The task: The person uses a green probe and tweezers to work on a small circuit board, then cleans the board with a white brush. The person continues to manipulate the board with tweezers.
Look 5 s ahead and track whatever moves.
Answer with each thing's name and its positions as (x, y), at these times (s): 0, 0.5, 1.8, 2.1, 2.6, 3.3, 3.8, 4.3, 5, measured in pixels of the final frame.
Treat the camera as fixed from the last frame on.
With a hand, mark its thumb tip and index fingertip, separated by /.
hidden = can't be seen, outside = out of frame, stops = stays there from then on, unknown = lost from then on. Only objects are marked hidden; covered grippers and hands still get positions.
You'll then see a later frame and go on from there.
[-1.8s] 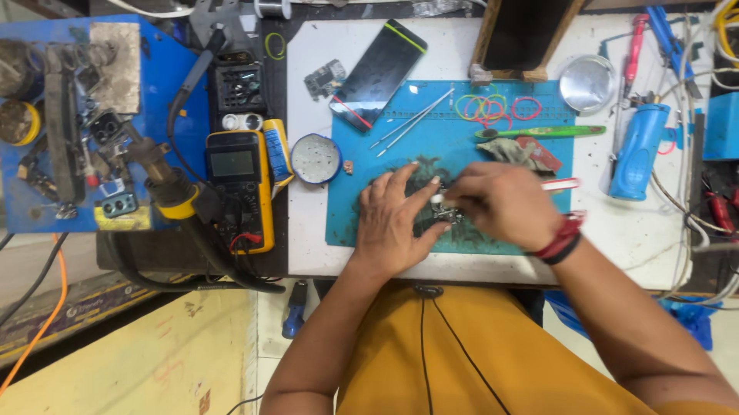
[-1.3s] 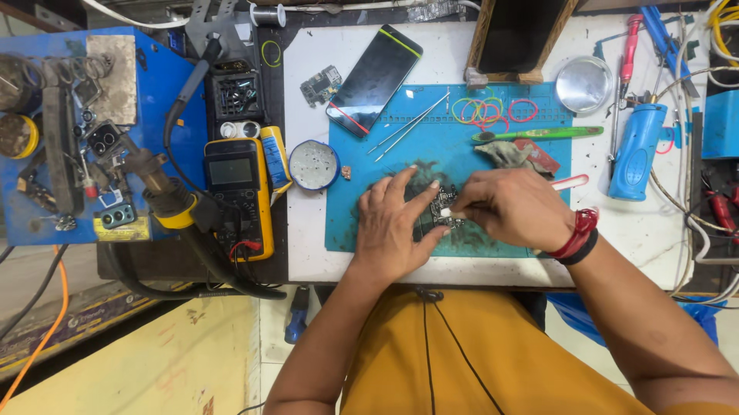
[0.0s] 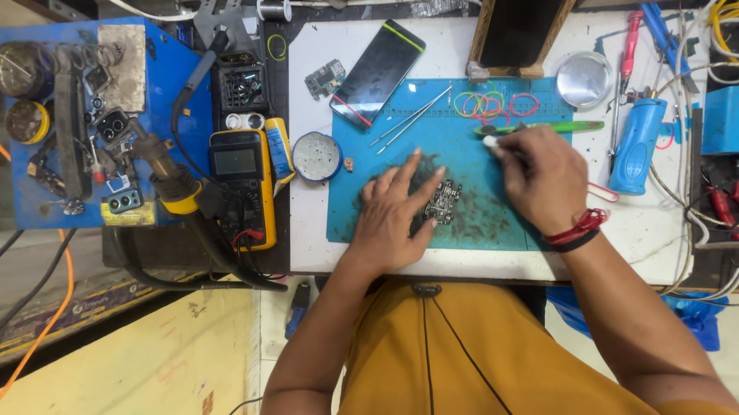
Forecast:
white toothbrush with red trim: (492, 143) (459, 184) (447, 195) (451, 183) (446, 199) (452, 191) (454, 182) (478, 153) (458, 197)
left hand: (439, 225)/(437, 172) (433, 217)/(431, 182) (433, 212)/(434, 184) (434, 212)/(434, 185) (433, 212)/(434, 185) (434, 213)/(434, 187) (434, 213)/(435, 186) (428, 210)/(437, 177) (441, 213)/(435, 180)
right hand: (495, 150)/(502, 146) (471, 193)/(468, 186) (469, 199)/(462, 194) (471, 201)/(463, 196) (466, 200)/(463, 196) (466, 198)/(466, 192) (471, 201)/(466, 195) (483, 166)/(488, 160) (474, 204)/(473, 197)

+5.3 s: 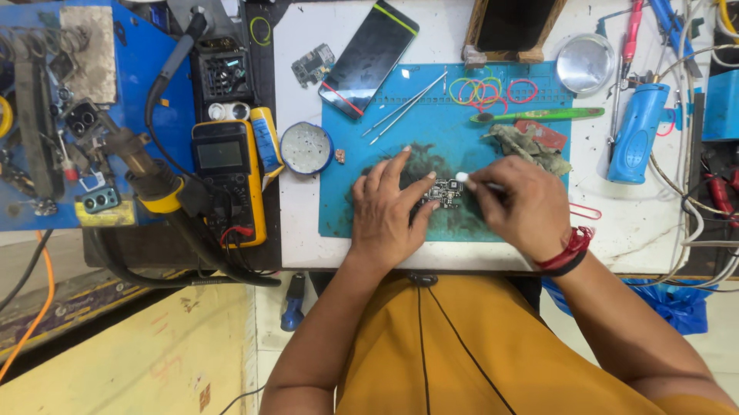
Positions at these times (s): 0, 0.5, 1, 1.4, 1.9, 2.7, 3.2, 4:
white toothbrush with red trim: (462, 178) (441, 194) (461, 186) (453, 197) (440, 181) (440, 188) (447, 172) (436, 202)
small black circuit board: (445, 194) (443, 193) (437, 191) (438, 198) (432, 199) stops
left hand: (436, 206)/(434, 177) (434, 207)/(435, 179) (445, 216)/(423, 170) (445, 219)/(429, 173) (446, 222)/(430, 176) (447, 227)/(431, 176) (439, 226)/(428, 172) (448, 228)/(437, 175)
right hand: (471, 196)/(470, 191) (459, 199)/(456, 194) (472, 200)/(473, 193) (456, 201)/(455, 195) (455, 203)/(455, 196) (453, 198)/(449, 191) (460, 183)/(461, 176) (462, 204)/(453, 197)

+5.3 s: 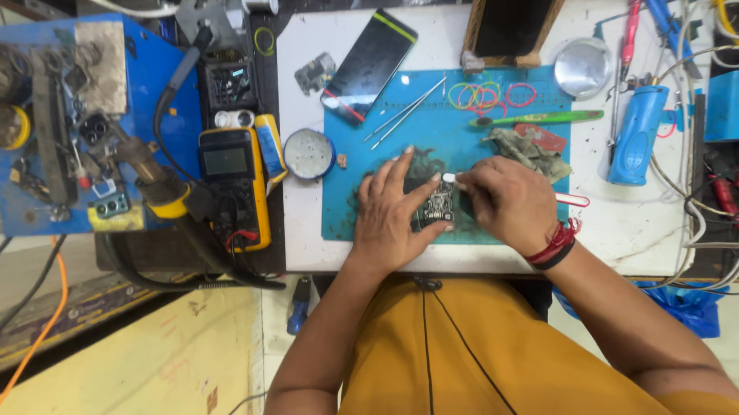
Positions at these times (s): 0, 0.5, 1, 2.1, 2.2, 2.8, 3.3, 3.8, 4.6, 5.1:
white toothbrush with red trim: (449, 178) (465, 158) (453, 192) (444, 197) (447, 197) (440, 202) (435, 203) (440, 201) (473, 187) (474, 187)
left hand: (450, 231)/(438, 179) (447, 231)/(438, 177) (431, 225)/(433, 176) (440, 217)/(444, 184) (439, 217)/(443, 185) (438, 216)/(443, 184) (439, 217)/(444, 184) (440, 218)/(444, 184) (438, 219)/(434, 199) (438, 217)/(434, 199)
right hand: (473, 202)/(462, 194) (477, 175)/(475, 172) (473, 198)/(468, 190) (466, 209)/(458, 202) (467, 205)/(459, 199) (460, 208)/(452, 200) (455, 214)/(449, 207) (459, 207)/(451, 199) (455, 190)/(471, 183) (454, 191)/(471, 183)

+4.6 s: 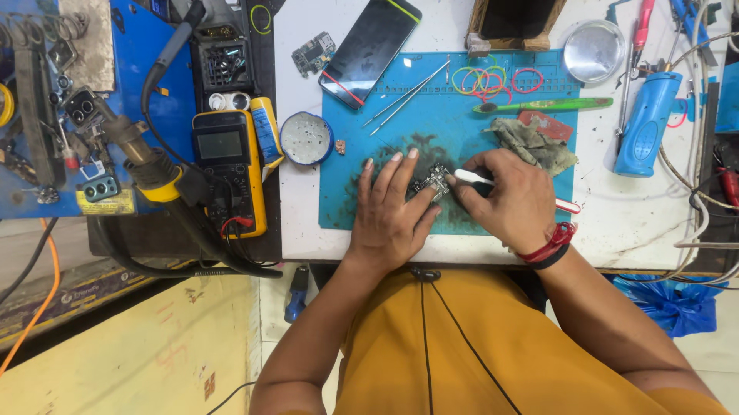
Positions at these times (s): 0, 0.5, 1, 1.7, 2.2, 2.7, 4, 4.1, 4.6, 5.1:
white toothbrush with red trim: (473, 178) (474, 178) (474, 178) (474, 180) (474, 183) (437, 192) (453, 155) (467, 123) (479, 111) (479, 111)
left hand: (437, 209)/(433, 190) (437, 208)/(433, 190) (438, 208)/(435, 187) (437, 210)/(436, 186) (434, 209)/(419, 179) (437, 210)/(422, 176) (438, 210)/(423, 176) (438, 209)/(422, 176) (437, 206)/(419, 174) (423, 205)/(425, 171)
right hand: (455, 181)/(471, 173) (454, 182)/(472, 174) (454, 181)/(472, 172) (453, 182)/(471, 172) (457, 189)/(472, 164) (452, 200)/(446, 190) (464, 169)/(463, 160) (483, 135)/(482, 127) (485, 2)/outside (485, 84)/(516, 53)

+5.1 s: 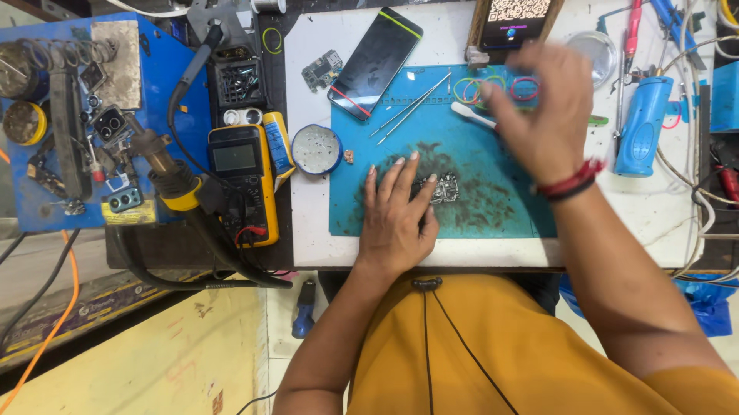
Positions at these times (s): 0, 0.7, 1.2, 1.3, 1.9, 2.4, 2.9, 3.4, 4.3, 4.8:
white toothbrush with red trim: (483, 119) (487, 120) (462, 190) (452, 194) (459, 182) (462, 188) (483, 171) (458, 189) (453, 184) (440, 197)
left hand: (430, 211)/(432, 178) (440, 208)/(427, 172) (443, 209)/(431, 174) (443, 209)/(432, 174) (445, 210)/(436, 178) (445, 210)/(435, 177) (445, 209)/(436, 166) (455, 216)/(436, 171) stops
right hand: (489, 95)/(518, 65) (494, 130)/(498, 120) (486, 202)/(476, 189) (483, 207)/(471, 197) (489, 197)/(478, 191) (493, 193)/(481, 187) (505, 180)/(503, 173) (493, 190)/(474, 181) (486, 186)/(463, 179) (485, 193)/(460, 180)

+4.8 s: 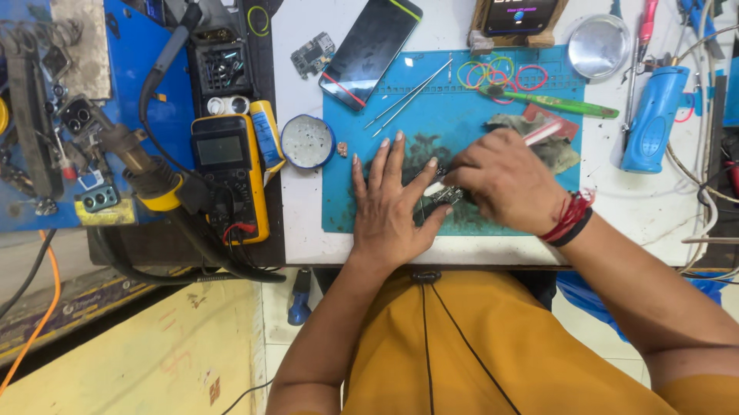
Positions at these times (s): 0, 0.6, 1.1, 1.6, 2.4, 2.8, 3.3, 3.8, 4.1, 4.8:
white toothbrush with red trim: (436, 188) (447, 172) (467, 142) (446, 177) (461, 154) (472, 140) (441, 165) (453, 178) (450, 176) (466, 154)
dirty grey rag: (551, 148) (551, 148) (551, 148) (551, 148) (541, 122) (536, 109) (549, 127) stops
left hand: (449, 211)/(435, 162) (450, 213)/(435, 162) (452, 212)/(428, 155) (450, 213)/(433, 165) (448, 216)/(435, 166) (453, 213)/(421, 164) (441, 200)/(428, 171) stops
right hand: (483, 184)/(457, 171) (481, 176)/(460, 168) (502, 149)/(488, 140) (482, 180)/(458, 171) (497, 157)/(484, 149) (505, 156)/(490, 143) (467, 184)/(453, 172) (468, 188)/(455, 174) (465, 186)/(453, 175) (482, 170)/(477, 162)

